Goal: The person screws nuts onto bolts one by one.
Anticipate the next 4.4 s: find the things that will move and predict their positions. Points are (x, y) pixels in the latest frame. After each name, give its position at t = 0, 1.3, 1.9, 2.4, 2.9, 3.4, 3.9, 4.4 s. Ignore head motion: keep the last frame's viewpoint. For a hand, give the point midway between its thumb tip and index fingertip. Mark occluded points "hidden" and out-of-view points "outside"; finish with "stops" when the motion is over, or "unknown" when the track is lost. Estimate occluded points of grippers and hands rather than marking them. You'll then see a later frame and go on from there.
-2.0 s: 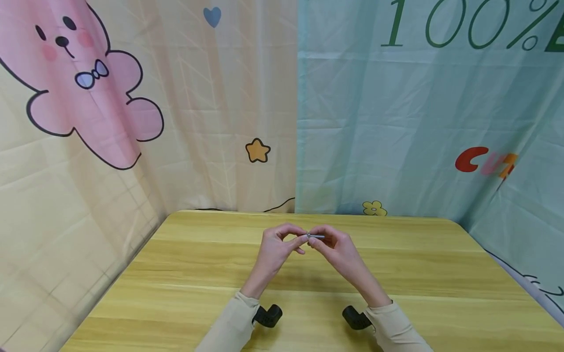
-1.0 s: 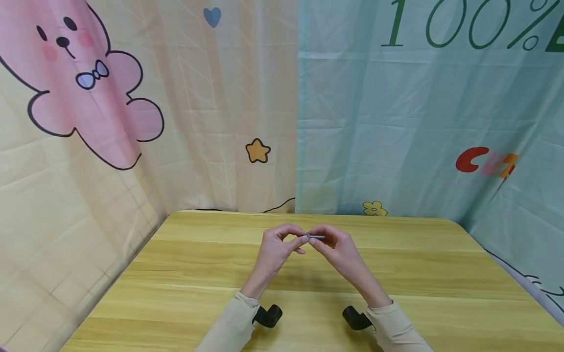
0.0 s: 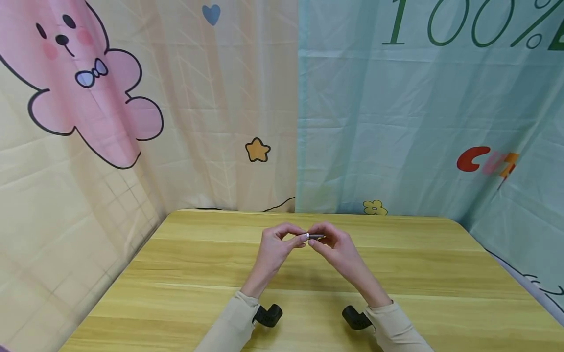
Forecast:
silver metal bolt: (315, 236) (315, 235) (315, 235) (309, 233) (311, 234) (308, 235) (302, 239) (298, 243)
silver hex nut: (308, 236) (307, 235) (308, 234) (303, 232) (305, 233) (303, 235) (297, 239) (294, 243)
left hand: (306, 237) (306, 238) (306, 236) (301, 234) (304, 234) (303, 236) (296, 241) (292, 245)

